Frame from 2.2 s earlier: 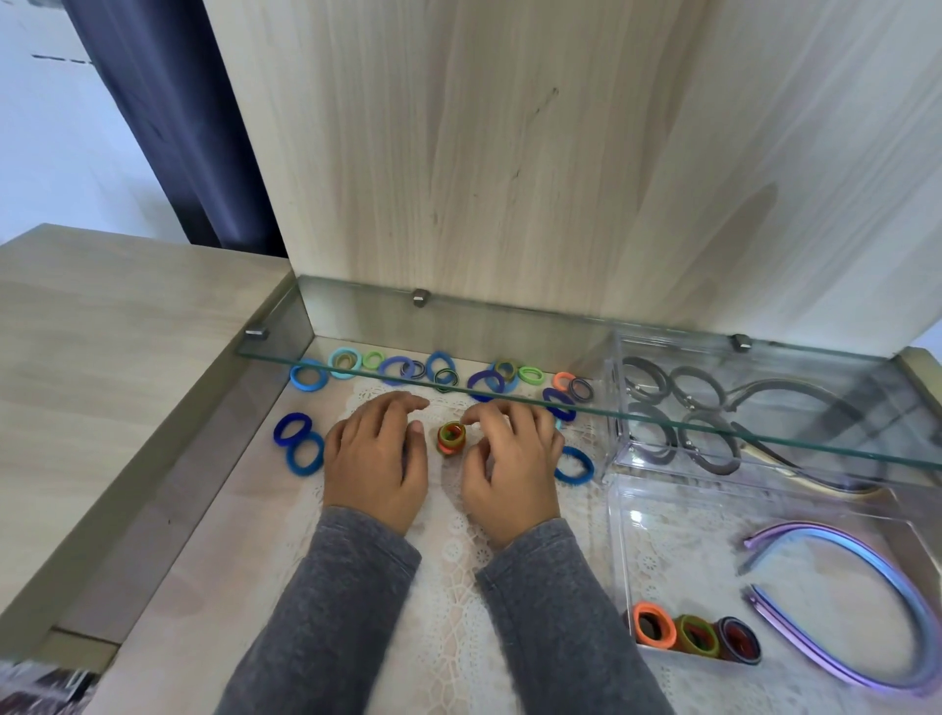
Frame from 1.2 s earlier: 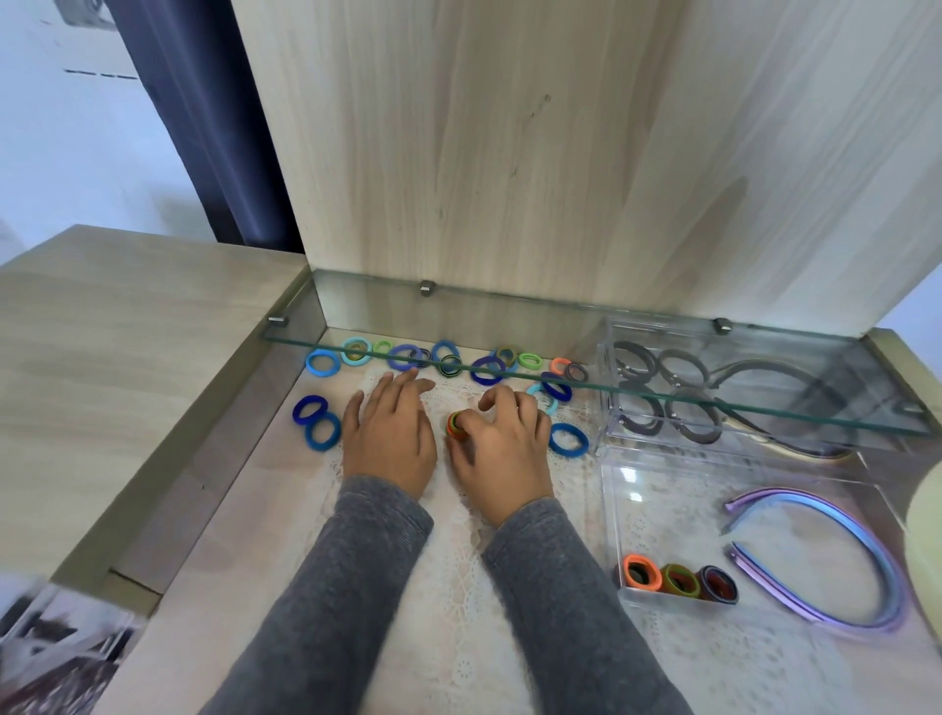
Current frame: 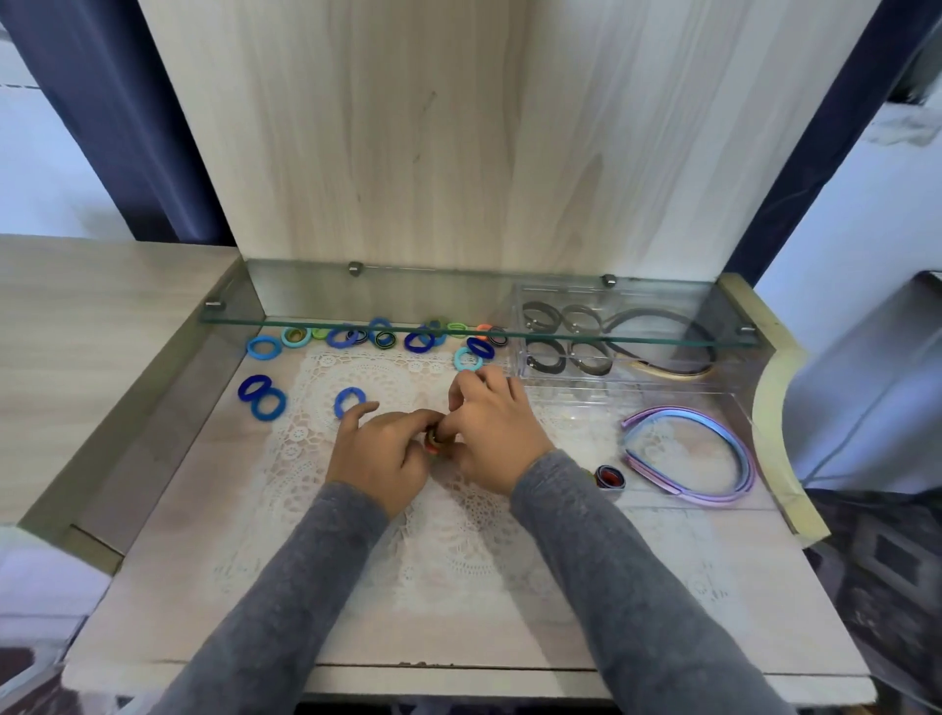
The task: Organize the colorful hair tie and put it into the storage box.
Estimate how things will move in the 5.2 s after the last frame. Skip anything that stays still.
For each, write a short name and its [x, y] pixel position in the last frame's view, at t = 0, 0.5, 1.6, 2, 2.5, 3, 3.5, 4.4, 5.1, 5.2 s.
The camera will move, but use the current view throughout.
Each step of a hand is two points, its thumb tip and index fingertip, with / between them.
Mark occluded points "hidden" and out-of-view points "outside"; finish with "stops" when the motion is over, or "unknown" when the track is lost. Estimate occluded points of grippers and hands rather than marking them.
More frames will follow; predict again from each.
olive and orange hair tie stack: [437, 439] [544, 426] [546, 453] stops
left hand: [407, 443]/[441, 422] [505, 420]/[541, 396] [503, 436]/[529, 418] [518, 464]/[537, 448] [515, 474]/[540, 458] [539, 453]/[541, 441] [538, 454]/[541, 439] [486, 426]/[497, 400] [377, 397]/[360, 366] [382, 394]/[352, 360]
right hand: [435, 438]/[429, 430] [536, 434]/[530, 423] [561, 441]/[531, 445] [564, 441]/[535, 449] [585, 425]/[541, 442] [572, 431]/[558, 450] [571, 431]/[554, 448] [563, 425]/[538, 417] [430, 419]/[440, 384] [429, 412]/[446, 375]

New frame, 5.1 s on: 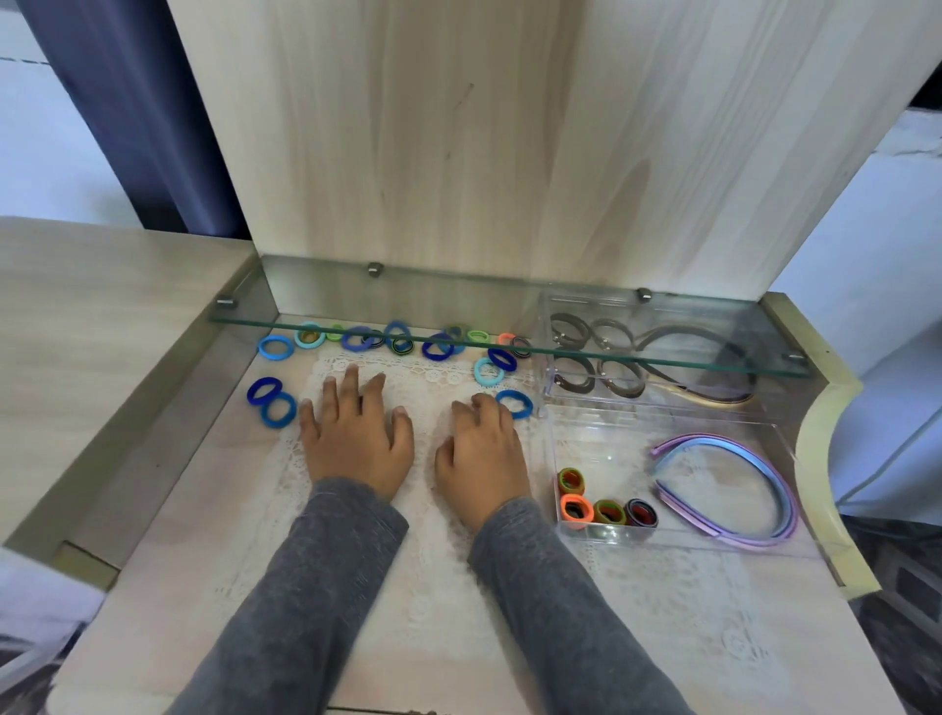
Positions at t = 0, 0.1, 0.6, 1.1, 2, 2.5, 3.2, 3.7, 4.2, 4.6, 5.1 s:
dark green hair tie: [400, 345] [400, 345] [400, 345] [406, 341] [402, 399] [402, 402] [402, 402] [402, 402] [402, 402] [402, 402] hidden
dark striped hair tie: [520, 348] [520, 348] [520, 348] [520, 348] [450, 351] [413, 373] [404, 396] stops
olive hair tie: [455, 333] [455, 333] [455, 333] [455, 333] [455, 333] [455, 333] [455, 333] [455, 333] [455, 333] [454, 329] [403, 377]
dark striped hair tie: [372, 339] [372, 339] [372, 339] [372, 339] [372, 339] [372, 339] [372, 339] [372, 339] [372, 339] [359, 341] [342, 343]
left hand: [393, 408]/[375, 373] [397, 405]/[368, 366] [389, 379]/[384, 350] [401, 368]/[395, 361] [409, 404]/[398, 401] [339, 374]/[342, 365] [341, 369]/[343, 366] [351, 344]/[340, 336] [345, 345]/[337, 338] [361, 347]/[363, 337] [345, 342]/[342, 338]
right hand: [447, 435]/[460, 397] [447, 428]/[465, 388] [462, 364]/[507, 341] [470, 346]/[519, 336] [443, 356]/[446, 353] [402, 376]/[410, 375] [387, 392]/[403, 382] [462, 356]/[464, 345] [464, 360]/[455, 334] [455, 348]/[455, 334] [401, 388]/[402, 382]

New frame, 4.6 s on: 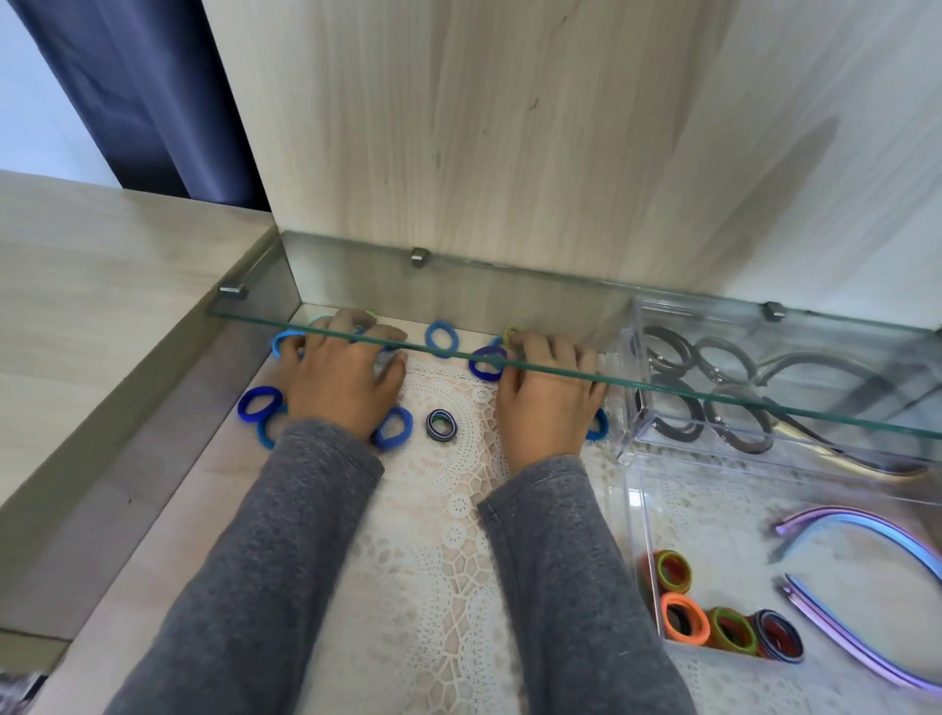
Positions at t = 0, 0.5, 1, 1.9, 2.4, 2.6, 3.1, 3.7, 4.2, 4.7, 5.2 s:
olive hair tie: [512, 338] [447, 402] [442, 419] [446, 426] [446, 426] hidden hidden hidden hidden hidden hidden
dark striped hair tie: [389, 342] [371, 345] [377, 347] [445, 414] [443, 416] [440, 414] hidden hidden hidden hidden hidden
dark striped hair tie stack: hidden hidden hidden hidden hidden [440, 422] [445, 424] [465, 469] [475, 492] [559, 521] [719, 543]
left hand: [395, 353]/[399, 339] [376, 345]/[372, 339] [379, 350]/[370, 341] [439, 432]/[442, 422] [431, 432]/[440, 411] [401, 408]/[421, 383] [395, 410]/[418, 382] [401, 430]/[431, 410] [434, 507]/[468, 465] [504, 523]/[553, 479] [675, 545]/[719, 507]
right hand: [511, 363]/[513, 345] [443, 416]/[445, 407] [434, 429]/[442, 419] [480, 401]/[485, 379] [473, 418]/[471, 384] [467, 441]/[446, 406] [439, 444]/[443, 430] [460, 463]/[455, 464] [476, 486]/[468, 467] [547, 524]/[539, 501] [706, 553]/[686, 529]

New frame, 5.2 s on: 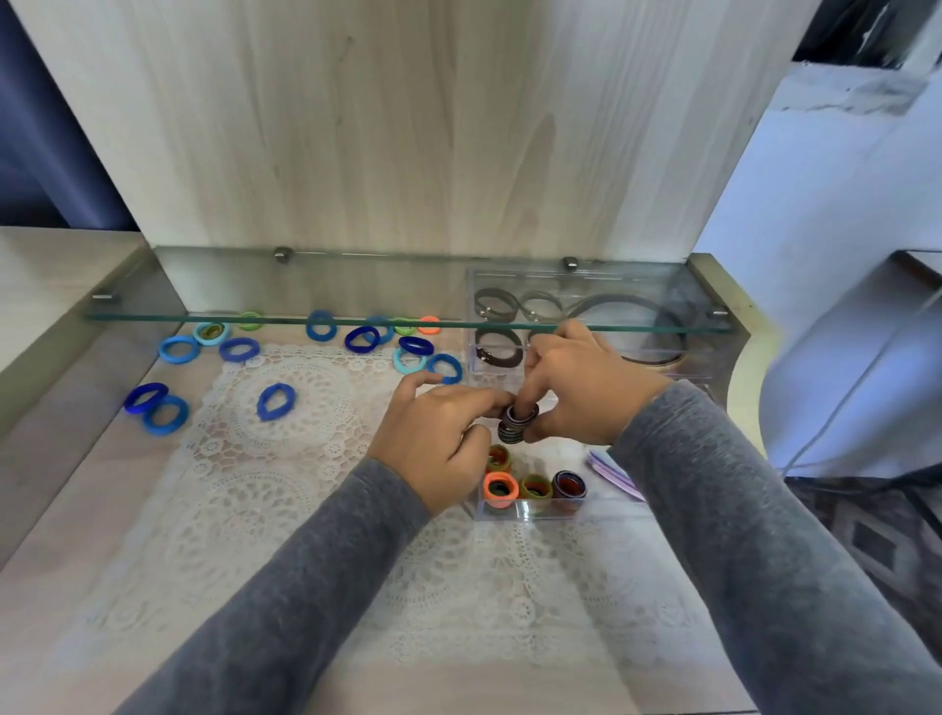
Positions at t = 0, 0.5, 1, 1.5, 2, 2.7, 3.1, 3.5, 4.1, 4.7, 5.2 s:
dark striped hair tie stack: [514, 423] [523, 443] [524, 456] stops
left hand: [474, 426]/[518, 401] [467, 438]/[508, 401] [465, 447]/[510, 422] [470, 469]/[508, 447] [477, 490]/[515, 464] [487, 439]/[504, 431] [492, 432]/[505, 442] [491, 425]/[500, 445] [486, 420]/[497, 442] [479, 415]/[492, 429] [355, 406]/[361, 383]
right hand: [507, 433]/[496, 422] [520, 446]/[507, 439] [547, 436]/[508, 447] [545, 447]/[505, 460] [551, 447]/[511, 465] [557, 421]/[529, 446] [561, 420]/[532, 439] [542, 428]/[514, 438] [544, 429]/[514, 438] [548, 429]/[516, 436] [439, 410]/[416, 385]

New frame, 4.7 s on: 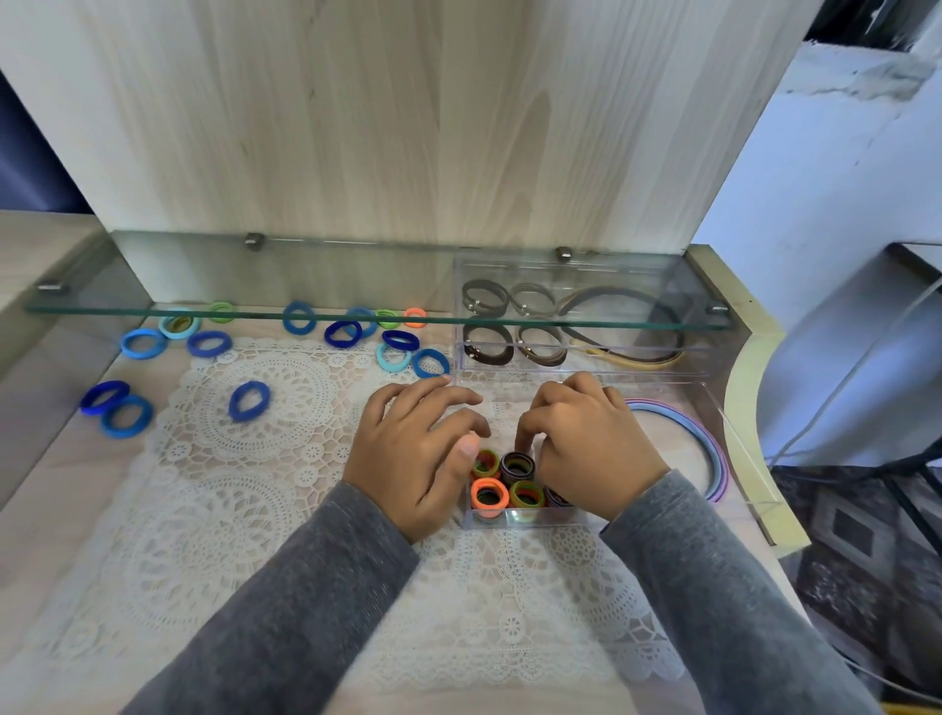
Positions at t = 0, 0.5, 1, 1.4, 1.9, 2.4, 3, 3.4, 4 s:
light green hair tie: [389, 318] [389, 318] [389, 318] [389, 318] [389, 318] [381, 321] [306, 351] [297, 382] [302, 397]
olive hair tie: [180, 324] [180, 324] [180, 324] [180, 324] hidden hidden [185, 339] [182, 336] [294, 381]
left hand: [467, 420]/[481, 432] [334, 408]/[342, 382] [258, 409]/[239, 364] [226, 370]/[196, 336] [182, 330]/[177, 328] [176, 329]/[178, 335] [175, 339]/[179, 338] [170, 330]/[169, 334] [280, 390]/[285, 390]
right hand: [540, 432]/[506, 438] [424, 414]/[400, 387] [313, 414]/[328, 371] [339, 367]/[369, 332] [367, 337]/[383, 326] [380, 331]/[386, 331] [318, 353]/[315, 351] [314, 384]/[305, 382] [376, 336]/[386, 322]

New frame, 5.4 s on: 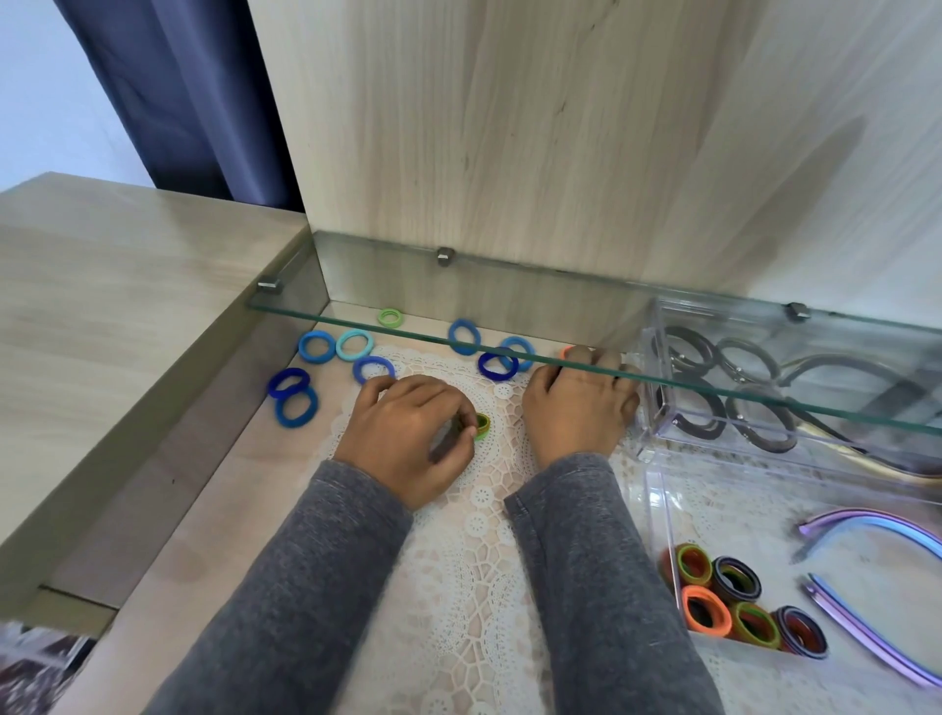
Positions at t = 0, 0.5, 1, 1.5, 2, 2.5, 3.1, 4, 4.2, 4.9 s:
orange hair tie: [571, 352] [545, 359] [518, 359] [512, 402] [511, 402] [473, 415] [468, 423] [476, 431] stops
light green hair tie: [390, 317] [392, 323] [394, 329] [396, 334] [431, 360] [443, 387] [448, 393] [476, 416] stops
left hand: [472, 430]/[470, 428] [397, 335]/[387, 326] [399, 321]/[387, 317] [400, 334]/[398, 333] [419, 369]/[421, 364] [428, 401]/[432, 396] [438, 402]/[438, 397] [465, 429]/[467, 422] [468, 428]/[469, 418] [429, 399]/[448, 371]
right hand: [554, 364]/[573, 363] [549, 367]/[550, 365] [527, 371]/[524, 361] [520, 416]/[521, 411] [514, 408]/[512, 403] [488, 417]/[483, 417] [486, 422]/[477, 413] [530, 414]/[516, 380] [522, 417]/[509, 380] [488, 447]/[472, 422]

